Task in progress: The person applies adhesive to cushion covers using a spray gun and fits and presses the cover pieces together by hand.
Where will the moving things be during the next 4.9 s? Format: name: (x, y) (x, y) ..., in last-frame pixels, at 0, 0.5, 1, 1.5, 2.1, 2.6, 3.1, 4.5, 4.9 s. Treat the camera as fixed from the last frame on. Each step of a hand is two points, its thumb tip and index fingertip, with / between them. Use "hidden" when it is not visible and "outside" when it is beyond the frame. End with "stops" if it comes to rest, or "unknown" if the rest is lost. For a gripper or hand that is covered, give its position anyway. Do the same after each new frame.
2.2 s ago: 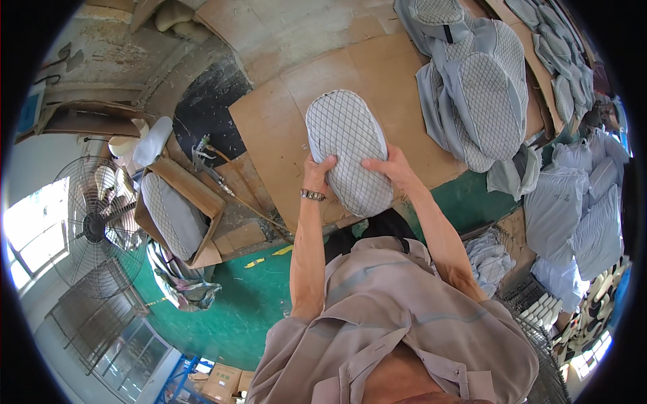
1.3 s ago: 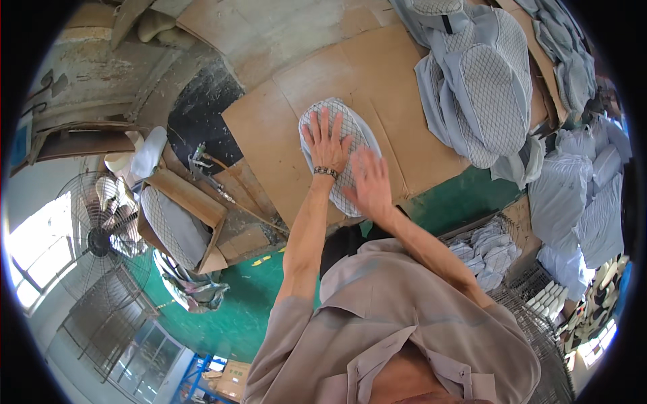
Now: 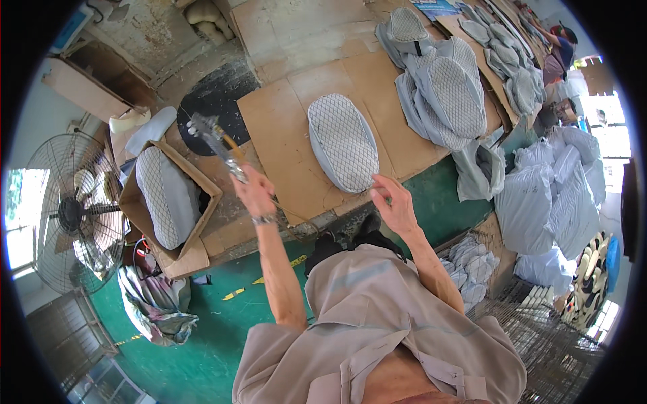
metal spray gun with green nozzle ring: (214, 141) (506, 180) (525, 237) (501, 236) (494, 231) (507, 236) (512, 243) (509, 232) (496, 222)
left hand: (248, 165)/(248, 165) (424, 221)/(421, 207) (382, 182)/(366, 156) unknown
right hand: (375, 193)/(376, 177) (475, 178)/(482, 141) (491, 256)/(497, 216) (471, 272)/(476, 230) (474, 283)/(487, 237) (485, 283)/(495, 242) (492, 286)/(497, 246) (508, 280)/(503, 239) (499, 275)/(496, 234)

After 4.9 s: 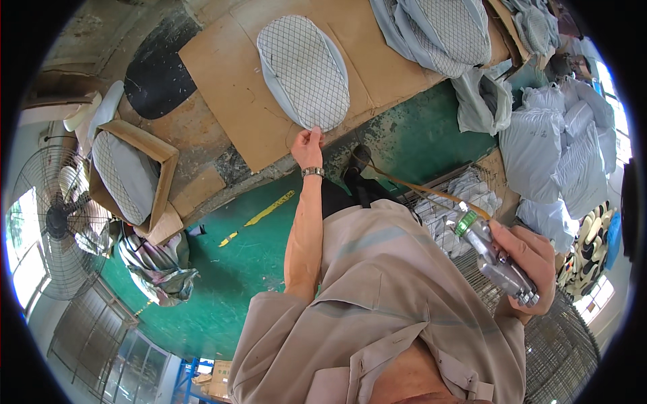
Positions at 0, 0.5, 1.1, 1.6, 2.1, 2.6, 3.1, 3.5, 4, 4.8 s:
metal spray gun with green nozzle ring: (492, 254) (504, 250) (517, 238) (519, 253) (531, 253) (520, 257) (497, 261) (526, 158) (508, 131) (485, 132)
gray quilted cushion cover: (303, 74) (306, 71) (305, 72) (304, 70) (300, 70) (302, 71) (304, 73) (305, 65) (296, 37) hidden
left hand: (315, 126)/(315, 131) (318, 126)/(319, 129) (316, 127)/(317, 129) (284, 160)/(292, 160) (297, 122)/(298, 127) (305, 122)/(304, 130) (309, 124)/(307, 133) (301, 110)/(300, 118) (262, 69)/(261, 76) unknown
right hand: (490, 280)/(497, 221) (500, 279)/(508, 225) (508, 270)/(524, 209) (515, 270)/(528, 225) (526, 269)/(538, 229) (512, 286)/(526, 230) (487, 285)/(506, 222) (522, 181)/(529, 130) (506, 154)/(508, 111) (485, 150)/(489, 115)

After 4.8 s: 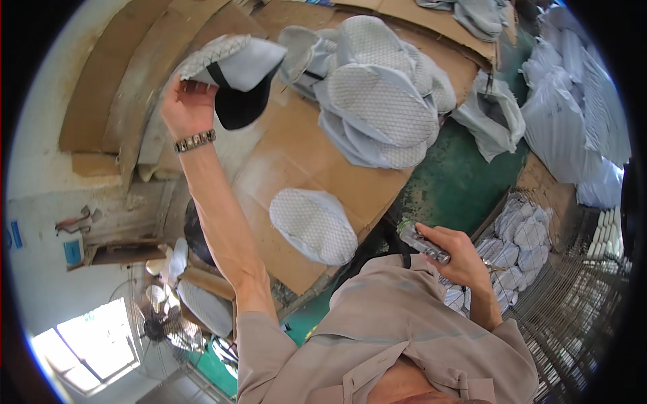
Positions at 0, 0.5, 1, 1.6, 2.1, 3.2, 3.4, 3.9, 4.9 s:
metal spray gun with green nozzle ring: (423, 242) (422, 243) (393, 256) (366, 287) (346, 328) (353, 372) (376, 379) (419, 373) (436, 371)
gray quilted cushion cover: (233, 69) (334, 65) (334, 65) (334, 65) (334, 65) (334, 65) hidden hidden hidden
left hand: (175, 75)/(186, 66) (311, 106)/(318, 108) (303, 217)/(292, 217) (346, 226)/(324, 212) (345, 223)/(327, 211) (326, 287)/(330, 291) (336, 292)/(340, 297) (346, 303)/(352, 305) (329, 251)/(336, 253)
right hand: (429, 257)/(422, 224) (426, 257)/(420, 228) (398, 267)/(383, 238) (375, 299)/(357, 270) (360, 349)/(336, 308) (352, 379)/(354, 350) (379, 390)/(373, 364) (418, 389)/(426, 353) (432, 385)/(438, 354)

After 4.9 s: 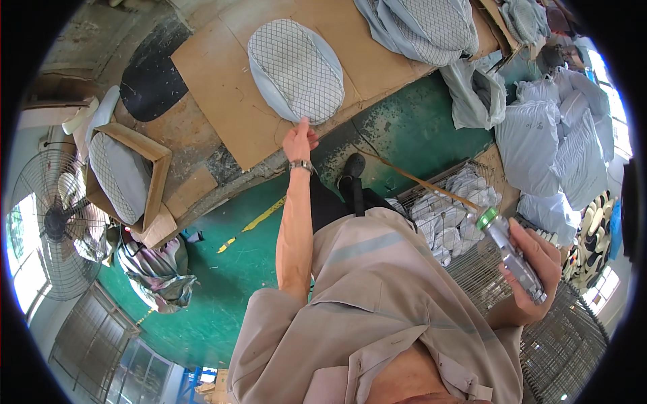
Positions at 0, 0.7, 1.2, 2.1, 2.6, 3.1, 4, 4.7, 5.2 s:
metal spray gun with green nozzle ring: (508, 252) (501, 247) (501, 227) (506, 243) (513, 254) (502, 239) (488, 201) (370, 77) (335, 51)
gray quilted cushion cover: (296, 72) (301, 77) (298, 78) (298, 78) (298, 78) (293, 79) (288, 34) (274, 70) (267, 63)
left hand: (303, 119)/(308, 127) (321, 126)/(323, 136) (315, 156)/(314, 162) (303, 188)/(304, 194) (296, 153)/(297, 154) (287, 115)/(287, 122) (243, 30)/(244, 40) (264, 111)/(264, 120) (260, 95)/(262, 104)
right hand: (500, 278)/(512, 226) (494, 272)/(502, 213) (492, 247)/(504, 193) (525, 262)/(521, 210) (532, 283)/(519, 231) (520, 260)/(517, 217) (511, 225)/(509, 164) (381, 80)/(380, 50) (326, 63)/(326, 46)

